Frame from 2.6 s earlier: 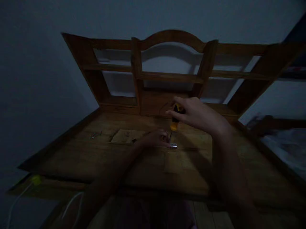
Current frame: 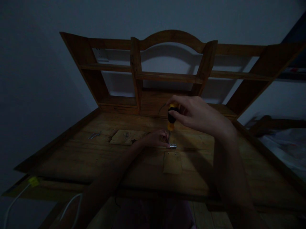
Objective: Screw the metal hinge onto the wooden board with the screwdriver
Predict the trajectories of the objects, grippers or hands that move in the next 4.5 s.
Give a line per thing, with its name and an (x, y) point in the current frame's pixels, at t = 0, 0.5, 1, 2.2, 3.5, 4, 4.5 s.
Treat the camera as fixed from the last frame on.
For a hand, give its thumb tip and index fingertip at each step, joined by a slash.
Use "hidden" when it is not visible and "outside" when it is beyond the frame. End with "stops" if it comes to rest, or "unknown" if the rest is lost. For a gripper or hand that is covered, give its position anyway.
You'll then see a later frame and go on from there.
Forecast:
right hand: (172, 112)/(169, 108) (171, 110)/(172, 109) (172, 112)/(171, 111) (179, 112)/(170, 105) (175, 110)/(175, 109) (175, 109)/(176, 111) (174, 112)/(176, 111)

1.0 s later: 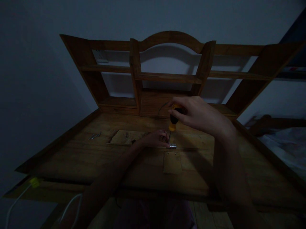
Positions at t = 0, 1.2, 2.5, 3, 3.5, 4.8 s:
right hand: (171, 112)/(170, 111) (178, 112)/(169, 105) (174, 110)/(174, 109) stops

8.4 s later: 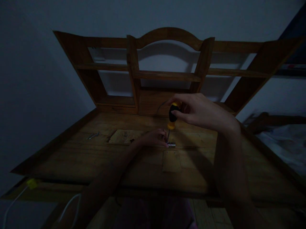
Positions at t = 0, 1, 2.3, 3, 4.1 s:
right hand: (173, 112)/(170, 107) (171, 112)/(170, 110) (171, 112)/(172, 106) (172, 119)/(167, 111) (173, 113)/(169, 103)

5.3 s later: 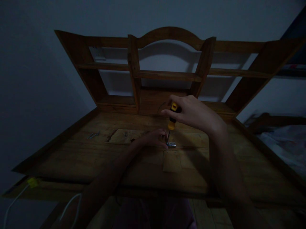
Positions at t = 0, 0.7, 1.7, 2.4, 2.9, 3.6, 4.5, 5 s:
right hand: (167, 113)/(168, 107) (172, 113)/(168, 107) (170, 113)/(166, 107) (172, 114)/(168, 106) (169, 115)/(167, 106) (172, 116)/(164, 108) (175, 117)/(164, 107) (175, 116)/(166, 107)

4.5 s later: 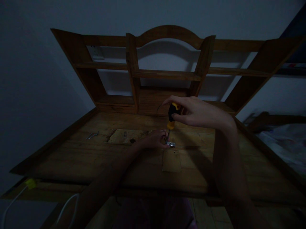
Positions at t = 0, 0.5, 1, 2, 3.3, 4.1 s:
left hand: (169, 148)/(168, 141) (170, 148)/(169, 141) (171, 148)/(169, 141) (172, 147)/(168, 141) (172, 146)/(162, 144) (171, 146)/(161, 144)
right hand: (175, 116)/(164, 106) (175, 115)/(165, 106) (171, 116)/(167, 107) (172, 114)/(165, 107) (167, 113)/(168, 107) (169, 113)/(167, 107)

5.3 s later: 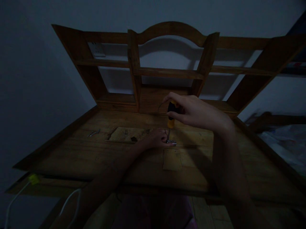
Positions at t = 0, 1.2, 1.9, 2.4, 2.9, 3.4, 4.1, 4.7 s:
right hand: (171, 114)/(165, 105) (170, 112)/(168, 106) (171, 110)/(169, 108) (170, 111)/(169, 108) (170, 110)/(170, 105) (172, 109)/(171, 105) (174, 112)/(169, 109) (174, 115)/(167, 109)

